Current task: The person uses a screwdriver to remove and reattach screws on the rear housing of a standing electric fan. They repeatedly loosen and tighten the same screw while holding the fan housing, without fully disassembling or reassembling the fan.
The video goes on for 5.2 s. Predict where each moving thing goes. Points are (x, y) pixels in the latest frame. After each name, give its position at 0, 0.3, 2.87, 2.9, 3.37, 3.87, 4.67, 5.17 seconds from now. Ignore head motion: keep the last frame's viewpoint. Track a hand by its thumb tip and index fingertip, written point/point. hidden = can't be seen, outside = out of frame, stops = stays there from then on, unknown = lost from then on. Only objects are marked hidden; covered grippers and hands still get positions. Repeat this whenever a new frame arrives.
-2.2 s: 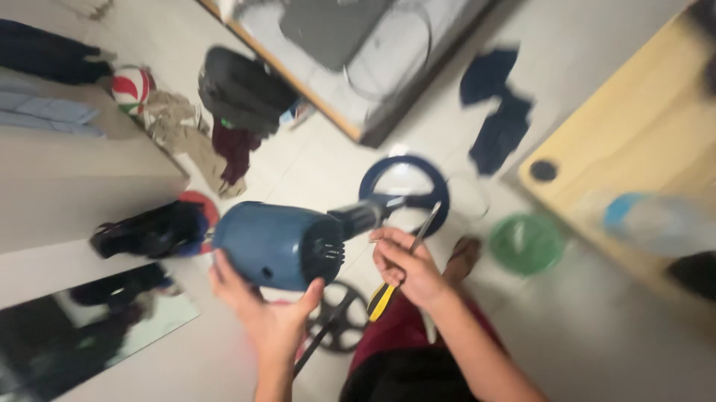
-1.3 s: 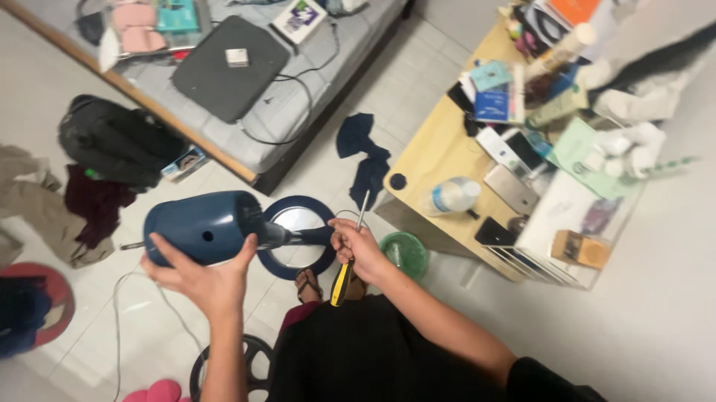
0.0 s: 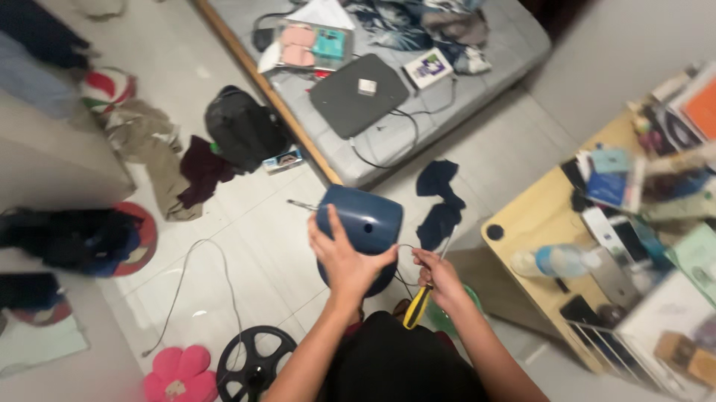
blue standing fan: (361, 220) (369, 222) hidden hidden hidden (297, 142) (237, 116) (257, 117)
screwdriver with yellow and black handle: (430, 284) (421, 272) outside outside outside outside (307, 151) (319, 157)
right hand: (422, 253)/(415, 250) (417, 240)/(411, 245) outside outside outside unknown

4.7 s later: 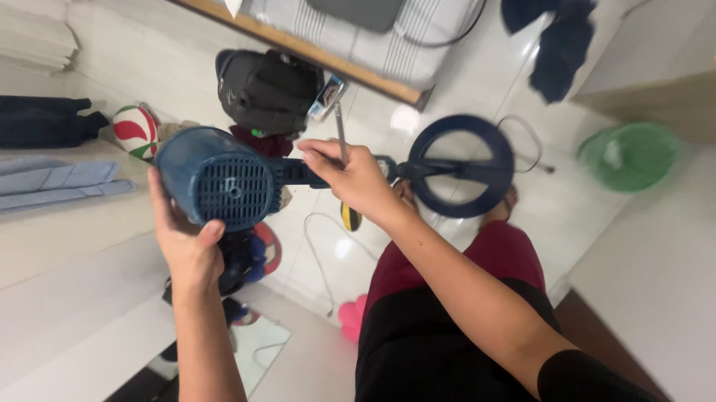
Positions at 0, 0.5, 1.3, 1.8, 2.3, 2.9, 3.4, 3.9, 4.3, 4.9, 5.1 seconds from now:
blue standing fan: (222, 179) (248, 156) (253, 158) (261, 159) (258, 157) (265, 155) (258, 157) stops
screwdriver with yellow and black handle: (345, 162) (367, 154) (393, 169) (387, 174) (388, 166) (370, 180) (322, 201) (307, 203) (291, 208) (311, 194) (325, 180)
small metal screw: hidden (318, 153) (319, 177) (316, 177) (313, 173) (298, 174) (294, 173) (289, 173) (285, 173) (293, 180) (295, 182)
left hand: (221, 222)/(158, 164) (238, 193)/(186, 146) (252, 182)/(195, 155) (261, 181)/(199, 156) (259, 183)/(194, 150) (269, 184)/(202, 149) (269, 199)/(198, 151) (277, 206)/(192, 150) (267, 204)/(194, 149) (274, 204)/(194, 148) (276, 206)/(193, 149)
right hand: (309, 156)/(301, 148) (325, 159)/(319, 147) (333, 187)/(328, 173) (327, 185)/(322, 171) (320, 186)/(317, 171) (309, 188)/(304, 173) (295, 185)/(297, 165) (307, 193)/(297, 170) (291, 187)/(294, 174) (300, 189)/(306, 190) (299, 176)/(310, 202)

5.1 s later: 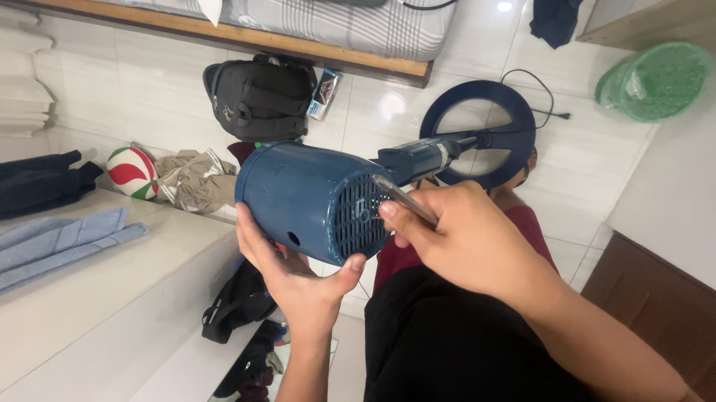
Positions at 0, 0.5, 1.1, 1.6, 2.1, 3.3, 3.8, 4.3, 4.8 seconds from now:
blue standing fan: (315, 201) (318, 201) (316, 198) (316, 198) (315, 198) (324, 194) (329, 192) (330, 194) (318, 196)
screwdriver with yellow and black handle: (414, 208) (420, 207) (423, 242) (438, 200) (426, 185) (532, 158) (486, 177) (461, 206) (440, 230)
small metal screw: (377, 218) (378, 218) (377, 217) (377, 213) hidden (467, 163) (436, 189) (385, 213) (371, 211)
left hand: (361, 252)/(236, 206) (362, 252)/(236, 206) (359, 250)/(234, 206) (360, 250)/(237, 202) (356, 251)/(236, 204) (360, 246)/(243, 192) (369, 241)/(260, 187) (375, 245)/(244, 196) (359, 249)/(233, 198)
right hand: (384, 212)/(398, 237) (387, 213)/(399, 243) (399, 233)/(385, 212) (390, 216)/(387, 209) (381, 210)/(386, 218) (473, 173)/(467, 162) (442, 195)/(430, 187) (413, 224)/(397, 217) (396, 226)/(385, 207)

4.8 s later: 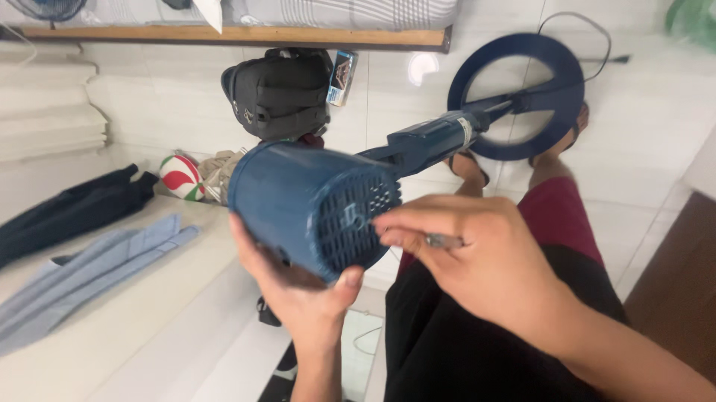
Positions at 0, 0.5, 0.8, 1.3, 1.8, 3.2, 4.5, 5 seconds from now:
blue standing fan: (315, 208) (302, 201) (299, 202) stops
screwdriver with yellow and black handle: (446, 241) (408, 253) (407, 226) (407, 223) (539, 251) (531, 270) (556, 258) (562, 244)
small metal screw: (370, 222) (371, 215) (372, 215) (373, 215) (374, 215) (351, 244) (346, 248) (352, 244)
left hand: (358, 266)/(233, 214) (360, 253)/(226, 210) stops
right hand: (397, 238)/(384, 217) (392, 234)/(380, 211) (395, 229)/(384, 213) (366, 223)/(394, 236) (491, 220)/(484, 218) (562, 330)/(535, 264) (594, 313)/(549, 242) (607, 301)/(593, 237)

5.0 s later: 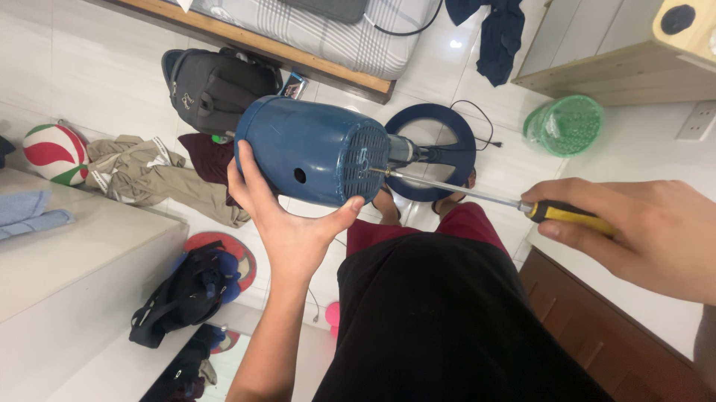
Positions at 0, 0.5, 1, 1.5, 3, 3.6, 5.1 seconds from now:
screwdriver with yellow and black handle: (510, 203) (517, 202) (508, 213) (510, 204) (505, 196) (507, 185) (492, 225)
right hand: (539, 238)/(529, 199) (550, 231)/(540, 192) (528, 259)/(538, 205) (539, 240)/(521, 198) (545, 203)/(537, 195) (536, 221)/(543, 182) (520, 273)/(513, 218)

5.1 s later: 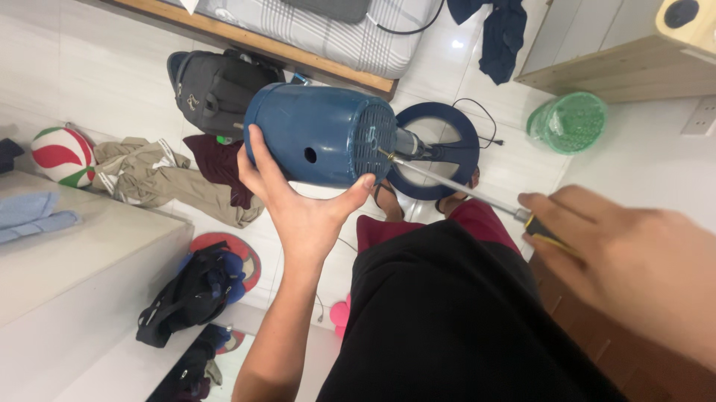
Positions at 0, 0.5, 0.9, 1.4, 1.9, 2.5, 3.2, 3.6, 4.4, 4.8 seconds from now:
blue standing fan: (321, 134) (323, 131) (327, 132) (323, 136) (329, 134) (324, 132) (329, 134) (326, 134) (335, 135) (340, 134)
screwdriver with yellow and black handle: (503, 208) (487, 227) (521, 200) (409, 134) (417, 196) (402, 178) (458, 163) (389, 133) (401, 172) (385, 181)
small metal screw: (385, 154) (383, 158) (399, 156) (399, 156) (399, 156) (399, 156) (399, 156) (399, 153) hidden hidden
left hand: (369, 179)/(247, 128) (372, 176)/(250, 124) (372, 180)/(252, 125) (363, 185)/(243, 125) (366, 181)/(249, 127) (366, 176)/(248, 123) (370, 179)/(250, 123) (367, 180)/(248, 125) (375, 185)/(259, 125) (385, 185)/(265, 125)
right hand: (532, 254)/(525, 201) (498, 265)/(501, 224) (511, 249)/(513, 215) (400, 192)/(416, 151) (413, 211)/(416, 193) (403, 199)/(407, 182) (426, 184)/(439, 163) (387, 161)/(396, 138) (403, 178)/(405, 157) (397, 165)/(408, 153)

